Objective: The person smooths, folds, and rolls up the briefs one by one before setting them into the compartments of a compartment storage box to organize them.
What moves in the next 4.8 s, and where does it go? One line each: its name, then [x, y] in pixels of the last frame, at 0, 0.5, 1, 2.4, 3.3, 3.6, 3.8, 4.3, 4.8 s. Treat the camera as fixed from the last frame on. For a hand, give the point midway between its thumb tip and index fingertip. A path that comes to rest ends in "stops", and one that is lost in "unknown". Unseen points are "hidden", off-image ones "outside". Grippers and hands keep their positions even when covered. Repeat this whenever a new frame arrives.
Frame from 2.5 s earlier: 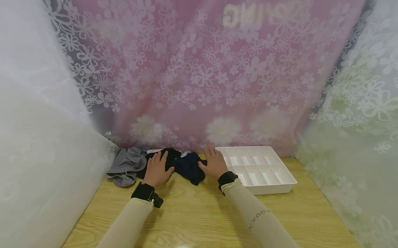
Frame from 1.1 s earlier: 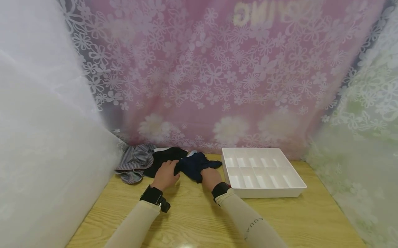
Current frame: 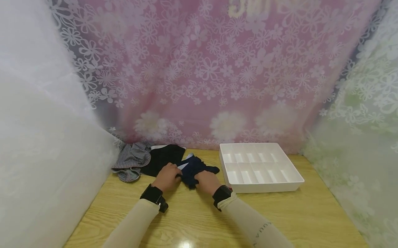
navy blue briefs: [195, 170] [192, 172] [186, 173] [174, 192] [179, 212] [180, 214] [181, 216] [180, 209] [184, 202]
left hand: [184, 176] [182, 169] [183, 165] [180, 177] [161, 206] [164, 215] [164, 216] [164, 202] [165, 188]
right hand: [199, 184] [197, 182] [199, 177] [195, 186] [187, 184] [175, 188] [173, 195] [184, 194] [196, 184]

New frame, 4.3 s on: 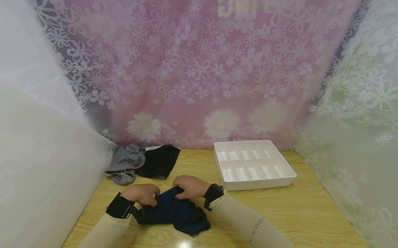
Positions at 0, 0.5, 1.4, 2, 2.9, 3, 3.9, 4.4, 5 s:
navy blue briefs: [175, 210] [178, 203] [176, 188] [173, 179] [182, 214] [183, 216] [185, 211] [185, 211] [184, 207]
left hand: [159, 203] [159, 189] [154, 162] [143, 147] [152, 185] [155, 188] [165, 193] [164, 193] [162, 195]
right hand: [178, 194] [191, 184] [203, 176] [211, 165] [221, 187] [220, 189] [221, 180] [214, 187] [216, 179]

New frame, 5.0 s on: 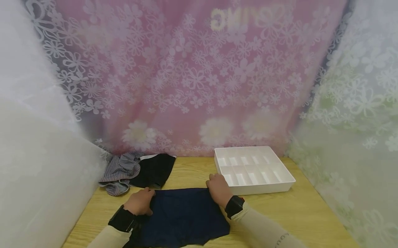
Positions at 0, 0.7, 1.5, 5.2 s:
navy blue briefs: [180, 216] [179, 212] [179, 213] [184, 208]
left hand: [157, 204] [157, 205] [157, 204] [152, 189]
right hand: [212, 187] [206, 198] [208, 205] outside

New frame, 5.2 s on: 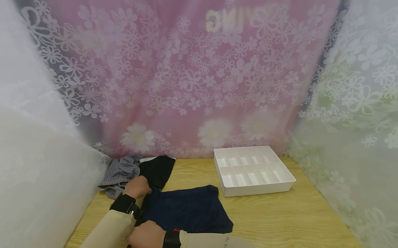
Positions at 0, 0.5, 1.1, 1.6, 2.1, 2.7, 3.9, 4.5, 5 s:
navy blue briefs: [183, 210] [190, 205] [192, 215] [197, 214] [203, 213] [202, 214] [201, 215] [200, 214] [197, 215]
left hand: [151, 191] [162, 179] [178, 167] [192, 169] [209, 176] [190, 185] [185, 193] [178, 198] [177, 196]
right hand: outside [155, 220] [188, 200] [204, 198] [227, 207] [214, 200] [209, 187] [211, 194] [214, 212]

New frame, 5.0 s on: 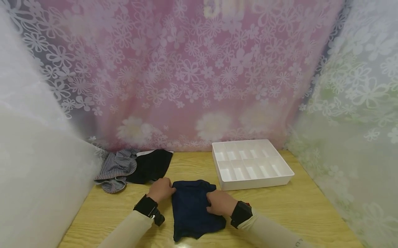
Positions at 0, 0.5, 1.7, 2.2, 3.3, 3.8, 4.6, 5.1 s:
navy blue briefs: [195, 209] [196, 209] [186, 211] [186, 212] [188, 214] [187, 209] stops
left hand: [175, 191] [176, 220] [159, 195] [166, 188] [181, 197] [182, 233] [173, 225] [172, 222]
right hand: [212, 206] [207, 185] [217, 217] [211, 225] [204, 185] [203, 223] [209, 220] [208, 217]

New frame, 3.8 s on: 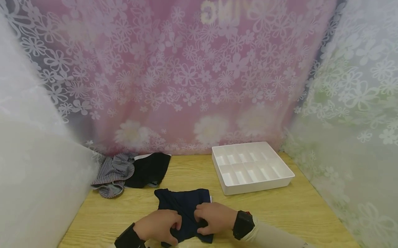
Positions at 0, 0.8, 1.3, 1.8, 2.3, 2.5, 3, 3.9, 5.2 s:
navy blue briefs: [185, 212] [185, 210] [185, 209] [184, 204] stops
left hand: [181, 237] [172, 229] [170, 226] [170, 201] [169, 193] [168, 194] [167, 196] [174, 203] [173, 205]
right hand: [201, 226] [207, 223] [207, 220] [205, 203] [204, 189] [202, 185] [205, 190] [203, 201] [205, 198]

